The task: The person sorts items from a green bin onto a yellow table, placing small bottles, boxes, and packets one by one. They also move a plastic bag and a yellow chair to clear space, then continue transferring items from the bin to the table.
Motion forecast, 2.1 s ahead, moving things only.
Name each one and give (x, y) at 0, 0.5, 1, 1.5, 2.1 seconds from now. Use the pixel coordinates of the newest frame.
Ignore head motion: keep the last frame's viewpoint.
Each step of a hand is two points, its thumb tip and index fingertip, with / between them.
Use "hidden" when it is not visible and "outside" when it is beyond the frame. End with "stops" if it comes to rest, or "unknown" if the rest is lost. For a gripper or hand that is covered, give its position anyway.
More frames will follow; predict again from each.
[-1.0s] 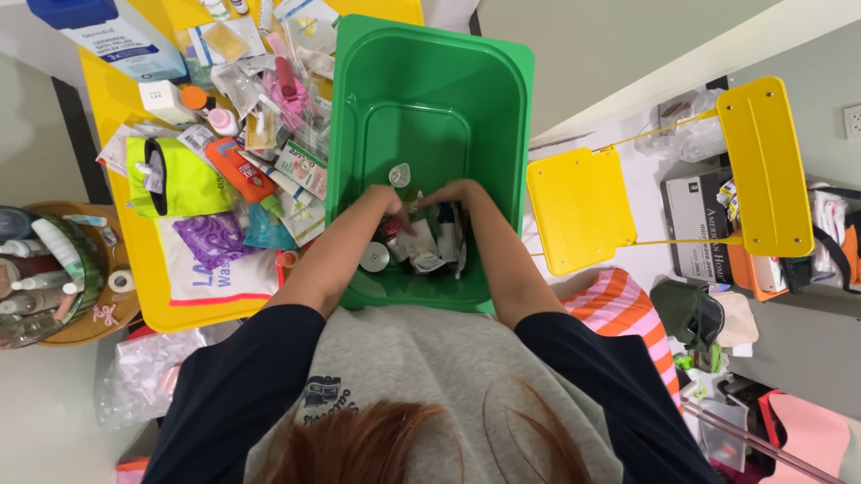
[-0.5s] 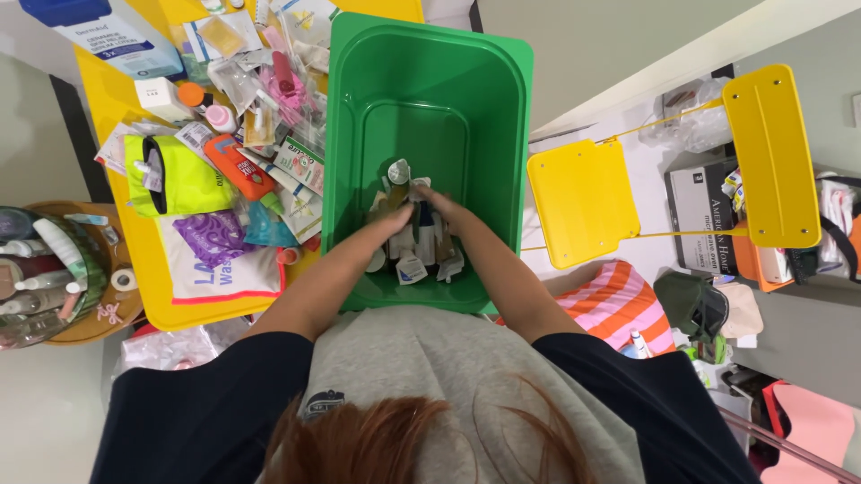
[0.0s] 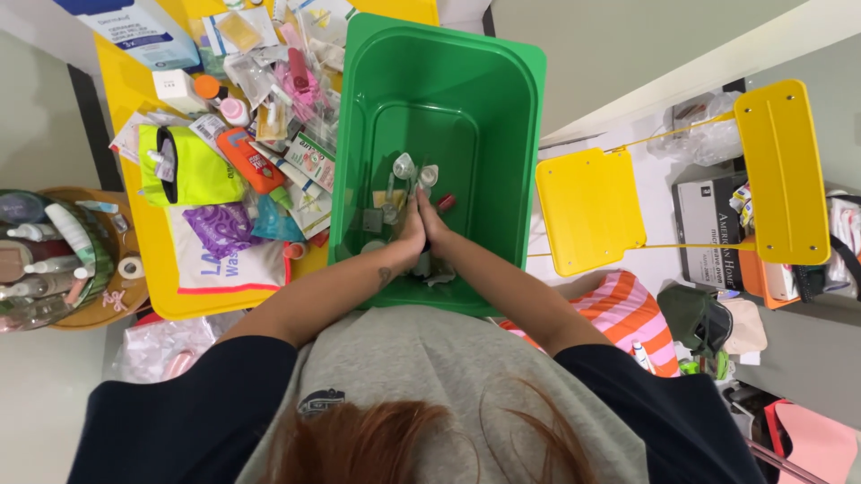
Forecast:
bunch of sachets and packets: (430, 266) (416, 202) (420, 202) (465, 217) (331, 154)
left hand: (413, 197)/(413, 201) (438, 252)/(438, 249) (429, 260)/(425, 256) (157, 262)/(125, 247) (169, 238)/(146, 227)
right hand: (423, 189)/(407, 207) (413, 225)/(409, 224) (418, 217)/(410, 210) (459, 219)/(464, 212) (335, 155)/(327, 131)

